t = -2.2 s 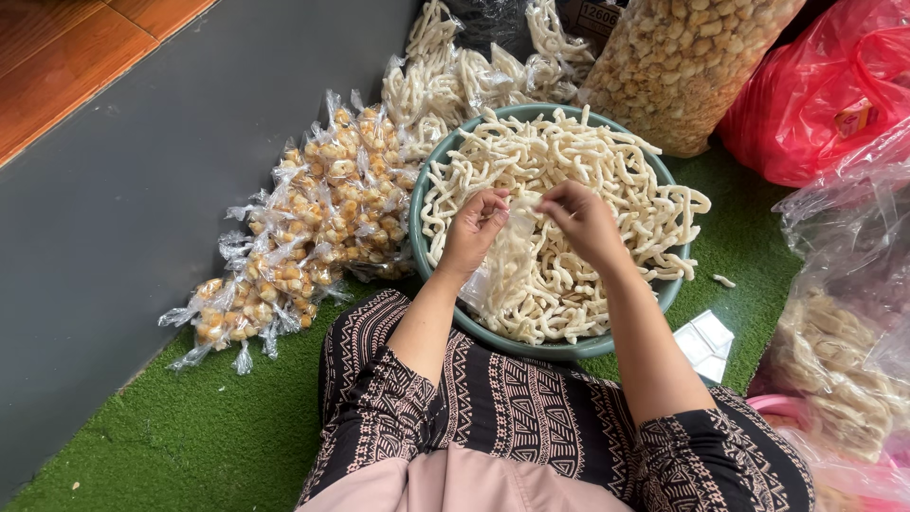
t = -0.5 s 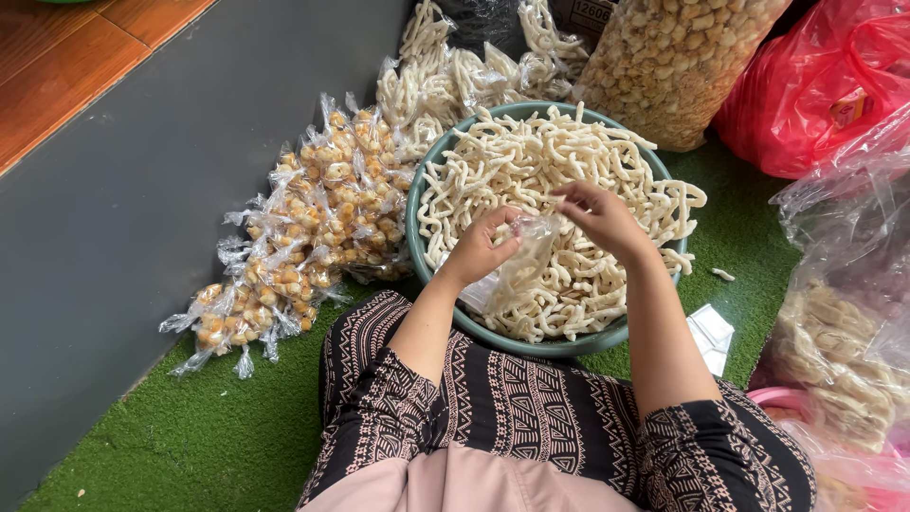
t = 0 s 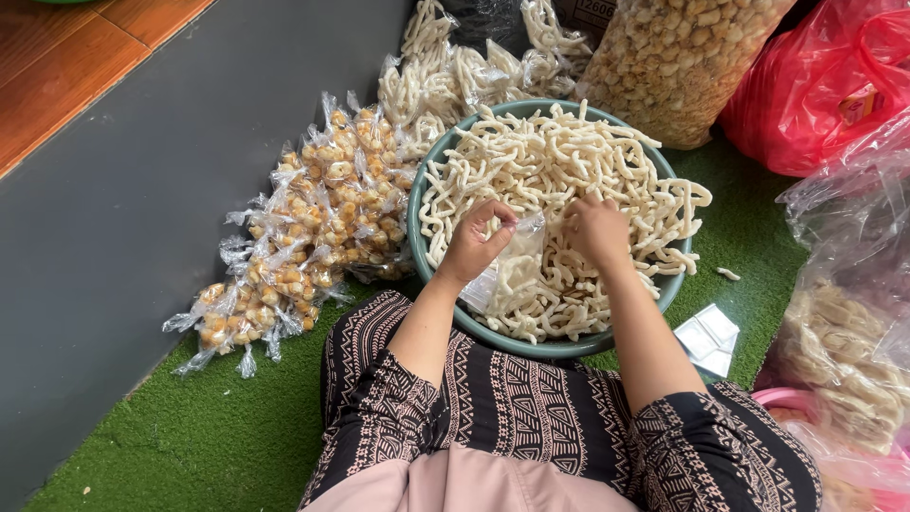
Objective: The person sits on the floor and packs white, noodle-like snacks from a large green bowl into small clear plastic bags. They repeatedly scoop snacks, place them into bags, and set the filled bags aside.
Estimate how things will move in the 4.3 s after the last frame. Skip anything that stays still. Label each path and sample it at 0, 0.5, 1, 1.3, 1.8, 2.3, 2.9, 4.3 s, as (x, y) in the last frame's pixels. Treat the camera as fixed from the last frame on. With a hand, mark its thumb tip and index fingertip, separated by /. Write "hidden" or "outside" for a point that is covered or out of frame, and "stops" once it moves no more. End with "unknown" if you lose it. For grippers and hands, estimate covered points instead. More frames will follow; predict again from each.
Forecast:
right hand: (563, 232)/(569, 218) (597, 207)/(608, 211) (556, 233)/(557, 215) (577, 205)/(589, 211) (565, 215)/(569, 199) (587, 197)/(592, 193) (610, 204)/(606, 195) (561, 202)/(552, 200)

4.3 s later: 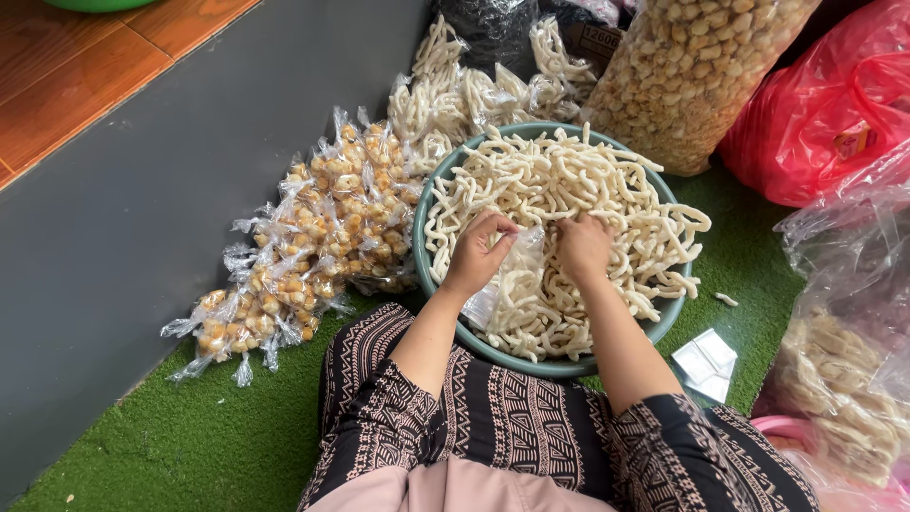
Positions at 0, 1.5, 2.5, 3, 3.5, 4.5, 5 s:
small clear bag of white snacks: (519, 276) (517, 278) (504, 287) (550, 258) (541, 283) (447, 194) (531, 196)
left hand: (513, 237)/(512, 232) (516, 232)/(518, 231) (506, 231)/(510, 230) (553, 288)/(550, 253) (556, 276)/(561, 258) (478, 214)/(495, 204) (486, 229)/(494, 204)
right hand: (562, 223)/(554, 220) (565, 214)/(561, 215) (518, 295)/(508, 287) (577, 205)/(592, 227) (533, 234)/(524, 236) (491, 265)/(489, 258) (507, 253)/(514, 248)

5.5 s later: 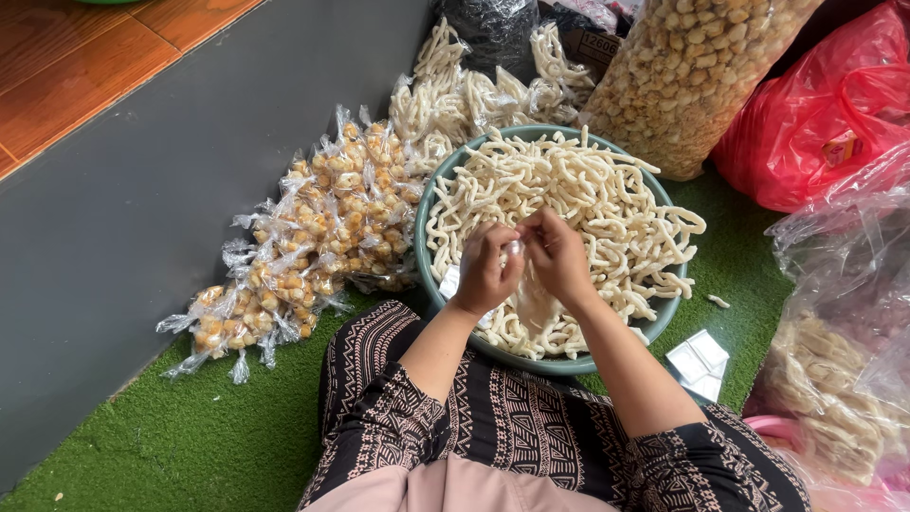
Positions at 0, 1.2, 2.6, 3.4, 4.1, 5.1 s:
small clear bag of white snacks: (530, 292) (521, 271) (523, 314) hidden hidden hidden
left hand: (514, 246)/(514, 235) (521, 239)/(510, 218) (488, 225)/(488, 231) (479, 261)/(478, 246) (451, 284)/(462, 268) (495, 237)/(494, 242)
right hand: (521, 233)/(523, 232) (524, 235)/(520, 224) (519, 280)/(527, 286) (662, 238)/(671, 207) (600, 299)/(592, 278) (552, 287)/(557, 249)

